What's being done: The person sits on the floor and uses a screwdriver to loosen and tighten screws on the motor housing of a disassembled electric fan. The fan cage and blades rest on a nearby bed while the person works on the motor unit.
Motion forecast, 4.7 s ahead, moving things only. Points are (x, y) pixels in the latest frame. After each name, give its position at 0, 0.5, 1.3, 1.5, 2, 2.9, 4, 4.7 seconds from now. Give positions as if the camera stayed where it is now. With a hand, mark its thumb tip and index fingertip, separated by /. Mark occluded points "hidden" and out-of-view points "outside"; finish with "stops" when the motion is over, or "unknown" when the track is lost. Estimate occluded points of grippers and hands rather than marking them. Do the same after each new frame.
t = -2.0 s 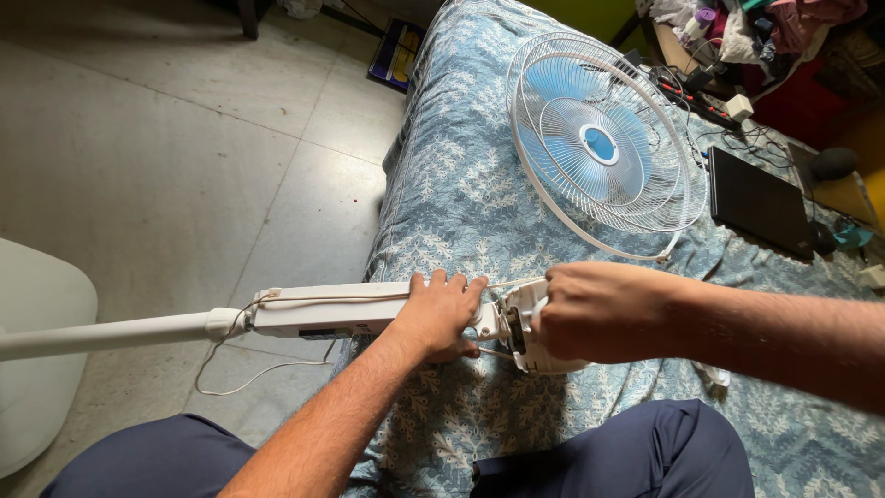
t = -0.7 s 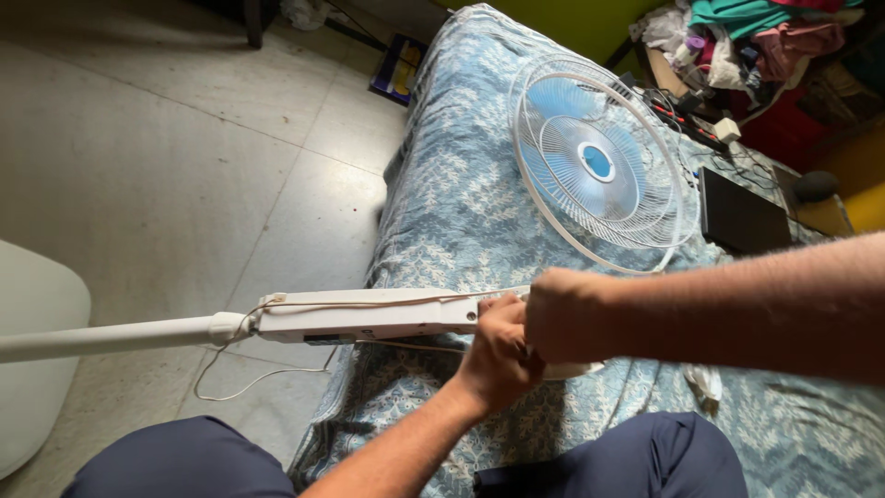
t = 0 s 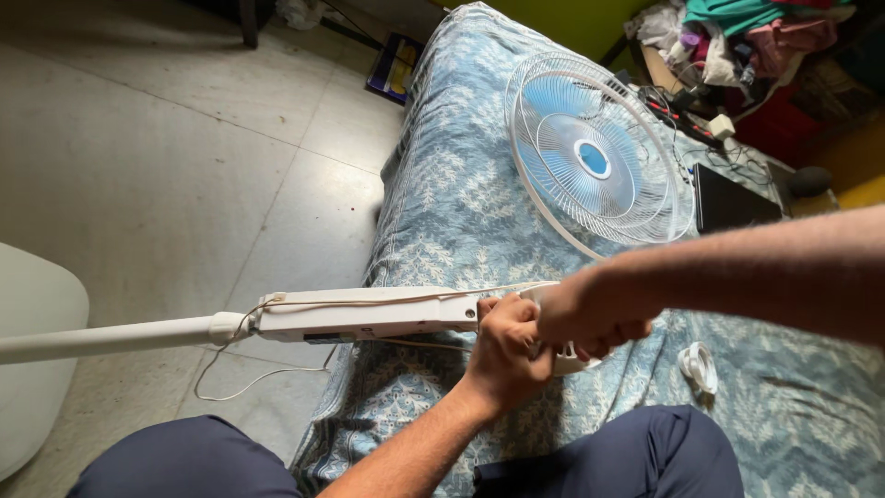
white pedestal fan body with motor: (359, 313) (358, 311) (363, 314) (364, 317) (379, 320) (385, 325) (489, 322) (547, 371)
left hand: (554, 338)/(550, 348) (539, 330)/(552, 325) (545, 337)/(545, 346) (544, 347)/(541, 358) (538, 348)/(511, 350) (492, 329)/(490, 333) (505, 328)/(474, 331) (546, 316)/(505, 317)
right hand: (537, 347)/(587, 361) (594, 343)/(588, 328) (570, 343)/(574, 334) (560, 344)/(571, 335) (524, 353)/(524, 343) (514, 337)/(516, 338) (543, 352)/(542, 353) (534, 329)/(528, 307)

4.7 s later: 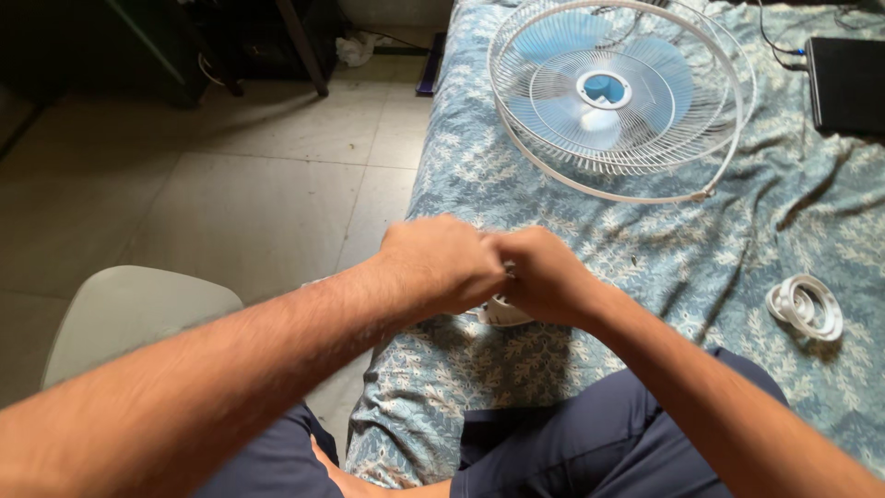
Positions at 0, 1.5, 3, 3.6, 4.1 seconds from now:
white pedestal fan body with motor: (501, 313) (369, 294) (360, 287) (362, 291) (367, 282)
left hand: (481, 259)/(458, 268) (497, 322)/(484, 246) (495, 303)/(502, 262) (479, 314)/(486, 247) (462, 285)/(466, 244)
right hand: (481, 274)/(472, 255) (545, 302)/(552, 289) (516, 304)/(508, 283) (507, 306)/(519, 290) (506, 256)/(500, 244)

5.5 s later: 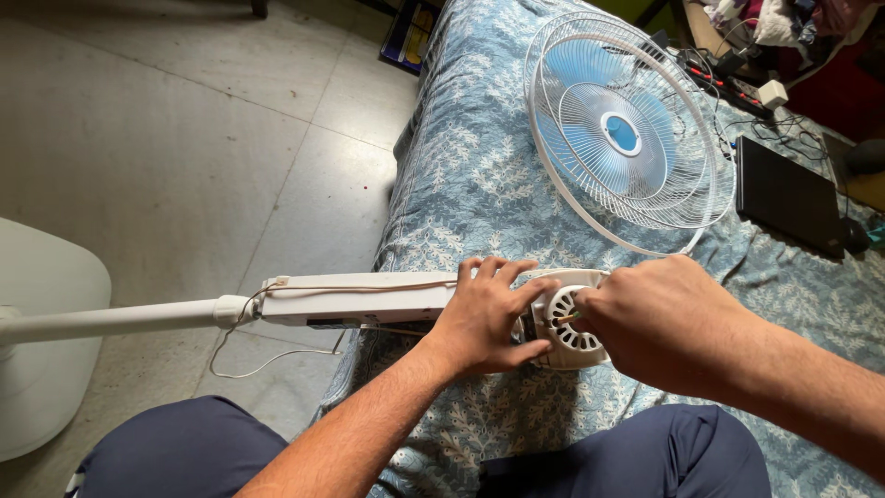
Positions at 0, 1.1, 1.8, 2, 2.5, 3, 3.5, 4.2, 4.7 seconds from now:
green-handled screwdriver: (574, 314) (554, 322) (550, 325) (560, 325) (586, 326) (596, 345) (599, 344) (574, 326) (559, 328)
right hand: (622, 318)/(611, 324) (607, 331)/(592, 332) (608, 338)/(600, 338) (560, 348)/(607, 338) (621, 333)/(626, 337) (607, 372)/(609, 336) (613, 369)/(622, 352) (584, 336)/(601, 336) (602, 334)/(589, 332)

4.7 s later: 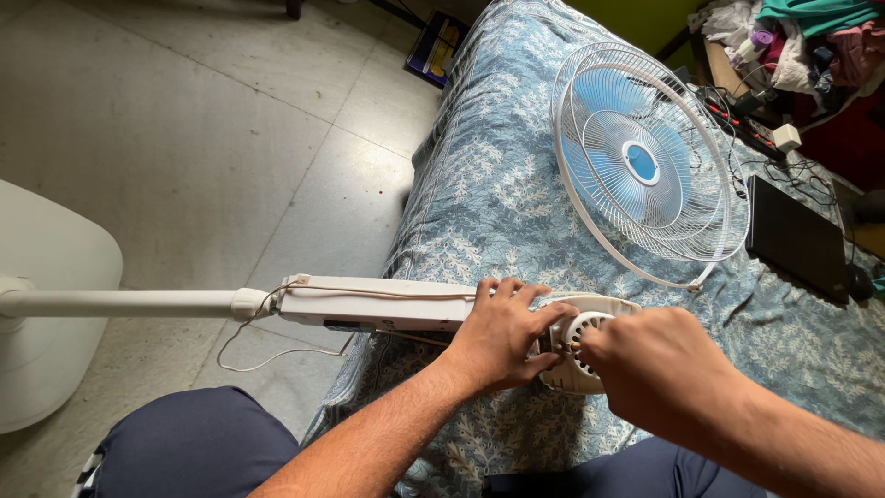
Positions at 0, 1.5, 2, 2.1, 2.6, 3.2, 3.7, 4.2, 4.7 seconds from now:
white pedestal fan body with motor: (379, 304) (384, 305) (382, 302) (381, 302) (381, 303) (380, 302) (380, 306) (402, 305) (414, 306)
green-handled screwdriver: (575, 350) hidden hidden hidden hidden hidden hidden (563, 296) (567, 298)
left hand: (551, 362)/(569, 307) (576, 343)/(582, 347) (573, 346)/(575, 347) (565, 339)/(572, 348) (579, 343)/(576, 364) (574, 333)/(585, 340) (583, 348)/(580, 364) (610, 299)/(613, 294) (557, 298)/(567, 284)
right hand: (619, 360)/(606, 356) (602, 353)/(623, 353) (618, 373)/(615, 359) (620, 359)/(620, 349) (599, 350)/(617, 343) (584, 362)/(602, 352) (572, 398)/(571, 366) (648, 305)/(648, 303) (623, 324)/(629, 329)

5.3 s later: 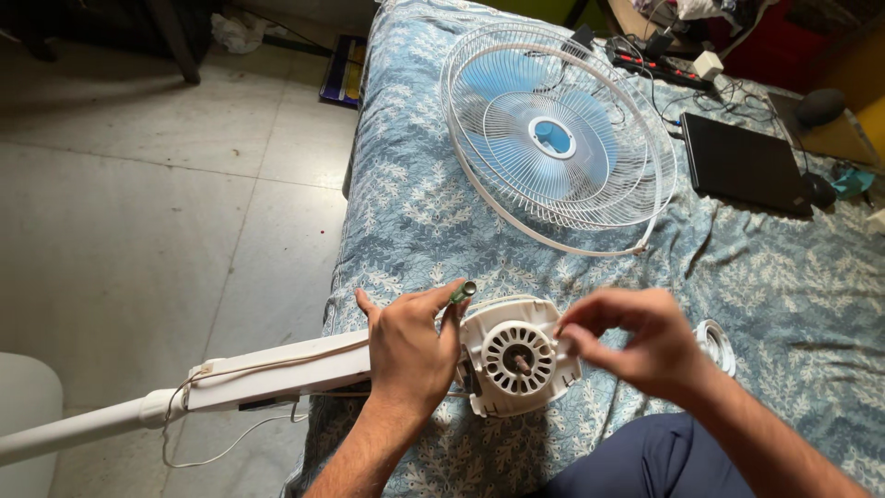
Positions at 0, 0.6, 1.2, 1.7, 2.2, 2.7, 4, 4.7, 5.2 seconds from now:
green-handled screwdriver: (460, 295) (467, 290) (563, 341) (583, 332) (572, 349) (568, 352) (577, 344) (581, 350) (563, 353)
left hand: (462, 297)/(467, 281) (469, 296)/(471, 283) (569, 343)/(563, 318) (529, 329)/(494, 258) (498, 301)/(474, 256) (497, 301)/(480, 264) (490, 299)/(475, 266) (487, 299)/(475, 266) (492, 302)/(481, 270)
right hand: (571, 334)/(567, 328) (559, 358)/(548, 338) (575, 376)/(555, 324) (593, 344)/(582, 316) (580, 369)/(568, 337) (573, 371)/(564, 336) (590, 357)/(577, 331) (593, 360)/(579, 334) (578, 375)/(566, 344)

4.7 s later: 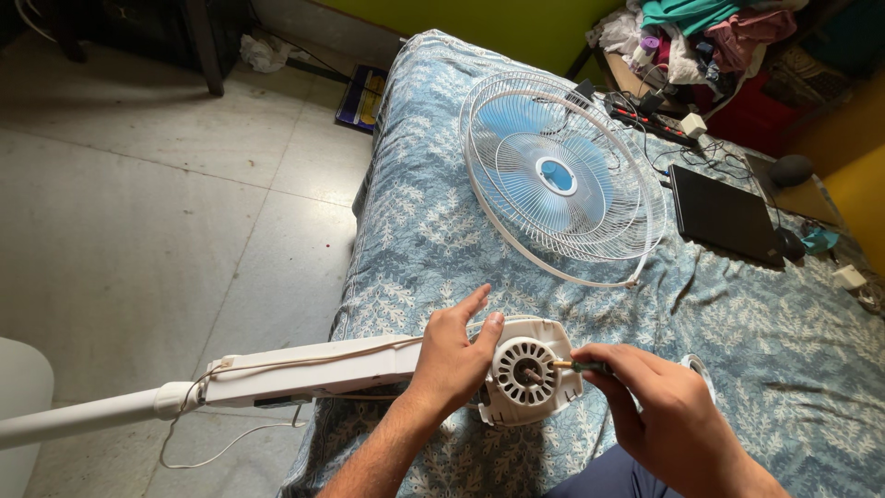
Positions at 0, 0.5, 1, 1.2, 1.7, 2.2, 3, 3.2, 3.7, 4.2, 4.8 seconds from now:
green-handled screwdriver: (582, 367) (566, 368) (585, 375) (581, 365) hidden hidden hidden hidden (550, 328) (557, 354) (557, 352)
left hand: (496, 317)/(484, 287) (500, 320)/(490, 291) (531, 361)/(541, 334) (542, 378)/(562, 363) (561, 371)/(555, 351) (555, 368)/(545, 342) (544, 358)/(547, 335) (542, 363)/(541, 340) (529, 353)/(535, 337) stops
right hand: (592, 377)/(581, 352) (579, 389)/(569, 360) (557, 370)/(607, 387) (548, 359)/(614, 384) (578, 353)/(581, 354) (535, 374)/(580, 371) (542, 362)/(583, 361) (546, 373)/(585, 366) (583, 359)/(570, 350) (567, 380)/(574, 365) (575, 377)/(570, 367)

